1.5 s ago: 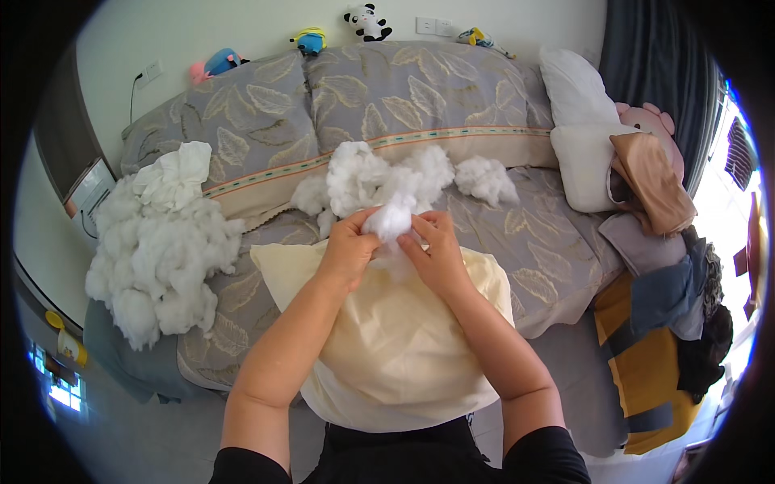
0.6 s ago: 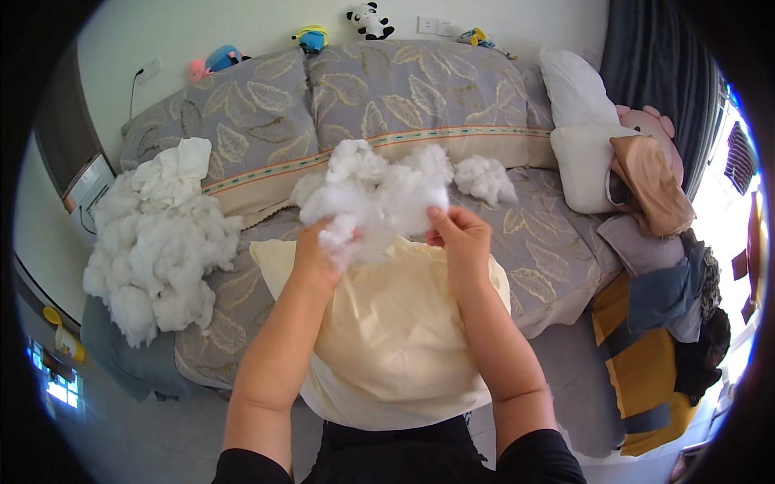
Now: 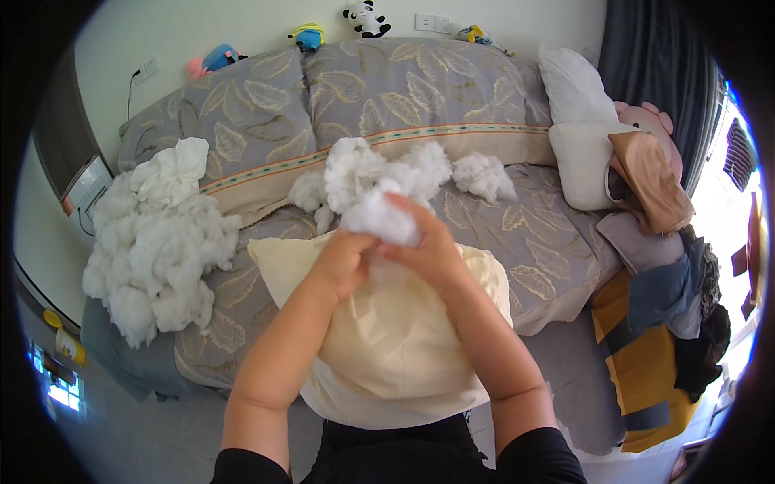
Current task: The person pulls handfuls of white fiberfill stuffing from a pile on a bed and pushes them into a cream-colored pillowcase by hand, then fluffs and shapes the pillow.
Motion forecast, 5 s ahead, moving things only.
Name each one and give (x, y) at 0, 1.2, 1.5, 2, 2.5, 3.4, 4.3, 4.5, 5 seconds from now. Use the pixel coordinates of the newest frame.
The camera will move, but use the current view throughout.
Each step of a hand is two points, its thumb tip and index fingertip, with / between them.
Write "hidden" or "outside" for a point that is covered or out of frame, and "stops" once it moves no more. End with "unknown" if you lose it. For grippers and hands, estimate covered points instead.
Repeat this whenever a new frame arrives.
handful of white fiberfill: (381, 220) (406, 228) (403, 215) (410, 212) (386, 215) (406, 203) (403, 214) (396, 227) (396, 209)
left hand: (378, 231)/(385, 216) (383, 228)/(388, 224) (331, 199)/(333, 199) (350, 204)/(342, 193) (361, 219)/(361, 205) (367, 217)/(362, 213) (360, 202)/(354, 205) (382, 214)/(377, 219) (383, 214)/(386, 212)
right hand: (393, 237)/(400, 206) (402, 235)/(401, 211) (447, 211)/(446, 194) (436, 216)/(438, 198) (420, 224)/(421, 214) (433, 207)/(435, 189) (435, 206)/(433, 201) (406, 223)/(405, 211) (397, 225)/(405, 209)

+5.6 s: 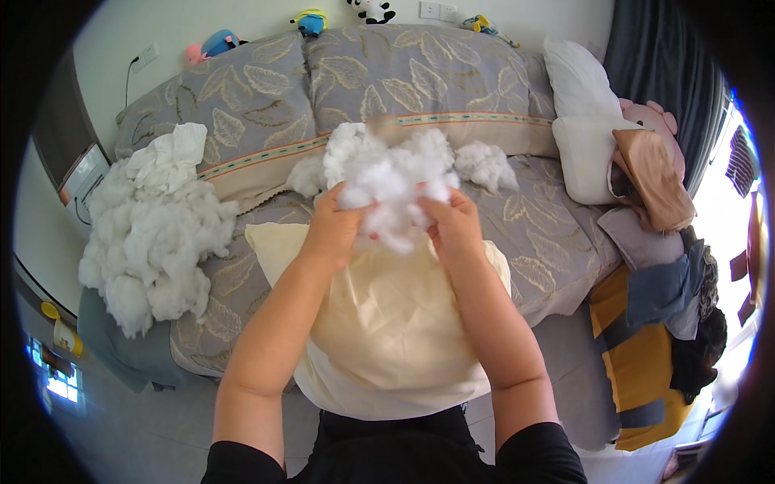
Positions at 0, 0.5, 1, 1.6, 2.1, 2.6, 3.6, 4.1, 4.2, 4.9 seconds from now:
handful of white fiberfill: (391, 196) (347, 196) hidden hidden hidden hidden hidden hidden hidden hidden
handful of white fiberfill: hidden hidden hidden hidden (398, 178) (402, 163) (369, 178) (392, 199) (384, 200) (391, 205)
left hand: (377, 200)/(373, 180) (352, 195)/(351, 179) (374, 352)/(385, 343) (401, 280)/(399, 247) (411, 311)/(403, 288) (384, 238)/(350, 193) (355, 171)/(362, 161) (373, 194)/(378, 187) (362, 193)/(365, 187) (379, 207)/(381, 196)
right hand: (422, 199)/(418, 183) (387, 269)/(377, 235) (429, 332)/(435, 316) (395, 284)/(401, 276) (395, 173)/(399, 173) (429, 181)/(426, 181) (437, 193)/(443, 163) (412, 214)/(415, 189) (423, 205)/(428, 188) (425, 201)/(432, 186)

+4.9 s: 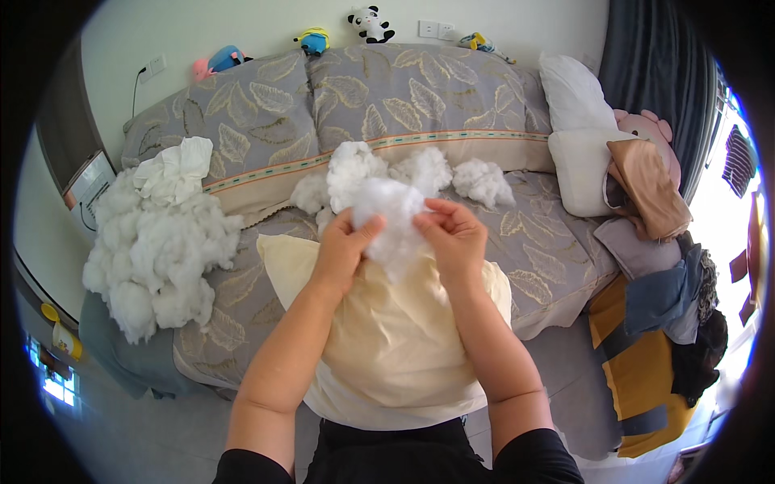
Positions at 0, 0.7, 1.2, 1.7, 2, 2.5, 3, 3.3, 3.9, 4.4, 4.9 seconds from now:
handful of white fiberfill: (390, 220) (365, 214) (378, 221) (413, 225) (379, 215) (387, 213) (396, 213) (403, 216) (402, 220) (417, 216) (414, 213)
left hand: (378, 222)/(380, 212) (357, 215)/(355, 204) (377, 223)/(375, 210) (393, 229)/(398, 226) (359, 213)/(367, 209) (356, 209)/(361, 210) (365, 207)/(364, 208) (361, 206)/(372, 208) (362, 203)/(362, 212) (354, 200)/(360, 225) (334, 187)/(344, 208)
right hand: (421, 216)/(428, 202) (444, 213)/(454, 200) (441, 222)/(440, 205) (430, 230)/(425, 211) (445, 214)/(446, 199) (441, 222)/(444, 203) (425, 222)/(438, 200) (442, 220)/(450, 203) (448, 220)/(452, 200) (454, 215)/(462, 198) (464, 209)/(471, 189)

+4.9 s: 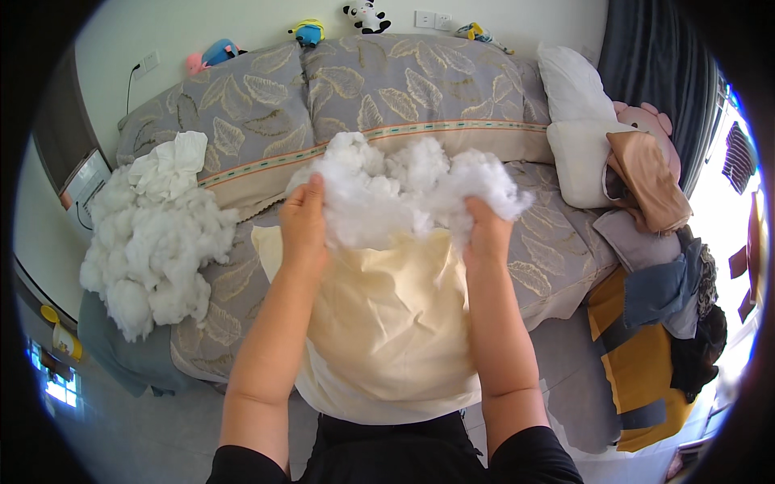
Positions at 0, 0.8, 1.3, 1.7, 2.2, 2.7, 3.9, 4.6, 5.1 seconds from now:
handful of white fiberfill: (409, 203) (408, 208) (400, 195) (409, 203) (403, 201) (396, 207) (389, 201) (423, 207) (414, 214)
left hand: (327, 177)/(337, 199) (378, 219)/(382, 209) (383, 207)/(382, 189) (361, 196)/(359, 181) (373, 205)/(371, 191) (361, 204)/(351, 188) (379, 207)/(375, 187) (384, 207)/(383, 194) (397, 216)/(400, 208)
right hand: (460, 199)/(468, 179) (409, 219)/(414, 194) (408, 221)/(414, 197) (449, 205)/(459, 180) (441, 207)/(455, 189) (440, 217)/(449, 192) (422, 222)/(418, 186) (442, 204)/(445, 178) (405, 220)/(409, 198)

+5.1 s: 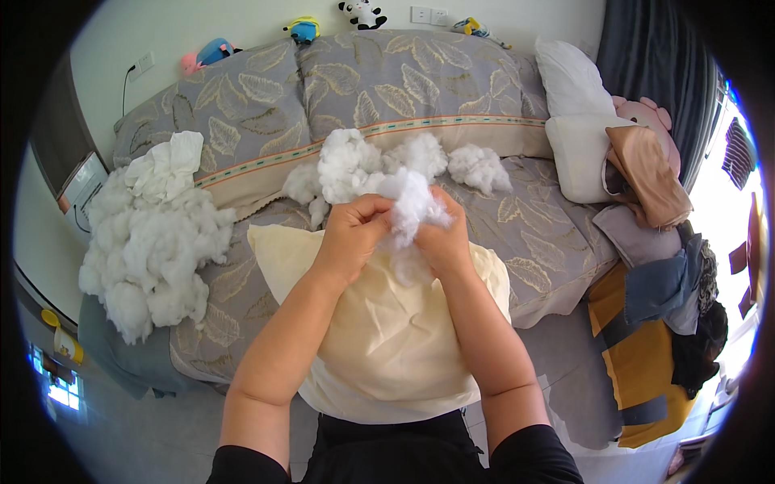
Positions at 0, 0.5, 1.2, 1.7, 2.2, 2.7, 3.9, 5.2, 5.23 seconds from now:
handful of white fiberfill: (412, 211) (409, 209) (409, 217) (457, 204) (436, 224) (410, 213) (427, 199) (409, 305) (409, 297)
left hand: (394, 213)/(397, 204) (377, 199)/(378, 191) (391, 212)/(387, 202) (387, 207)/(380, 190) (407, 225)/(405, 201) (400, 203)/(395, 203) (363, 196)/(366, 190) (396, 310)/(383, 306) (391, 306)/(378, 304)
right hand: (403, 216)/(406, 194) (417, 216)/(419, 185) (399, 226)/(403, 199) (461, 208)/(452, 180) (435, 220)/(425, 195) (412, 225)/(413, 190) (457, 194)/(457, 178) (416, 321)/(394, 306) (418, 316)/(396, 298)

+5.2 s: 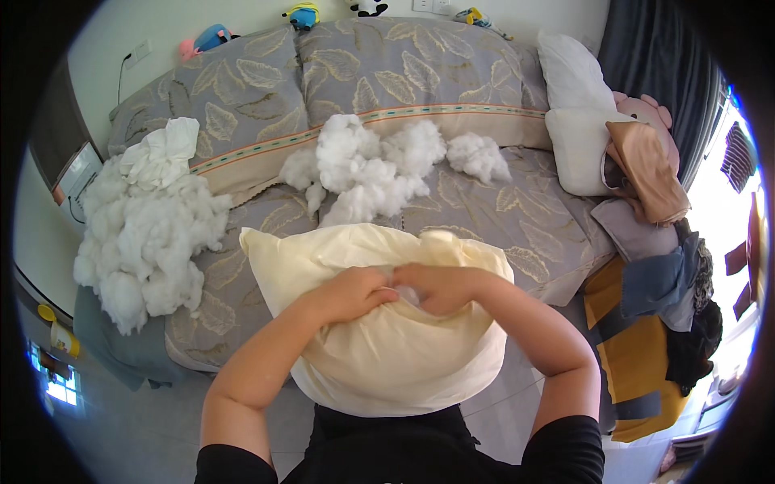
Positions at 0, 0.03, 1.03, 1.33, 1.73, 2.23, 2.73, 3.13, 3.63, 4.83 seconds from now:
cream pillowcase: (390, 319) (390, 319) (385, 308) (384, 305) (381, 300) (380, 303) (387, 306) stops
handful of white fiberfill: (373, 197) (373, 197) (373, 197) (373, 197) (373, 197) (371, 201) (387, 181) (390, 180) (360, 177) (387, 178)
left hand: (395, 297)/(382, 292) (390, 293)/(376, 290) (365, 260)/(367, 248) (366, 272)/(365, 253) (370, 273)/(364, 264) (374, 286)/(364, 279) (370, 218)/(371, 185) (372, 184)/(375, 164) (335, 173)/(338, 165) (383, 186)/(375, 172)
right hand: (415, 308)/(393, 293) (417, 303)/(395, 285) (370, 285)/(385, 259) (368, 282)/(390, 260) (385, 265)/(404, 246) (365, 212)/(356, 204) (426, 190)/(407, 160) (397, 174)/(398, 155) (421, 180)/(426, 174) (410, 176)/(398, 169)

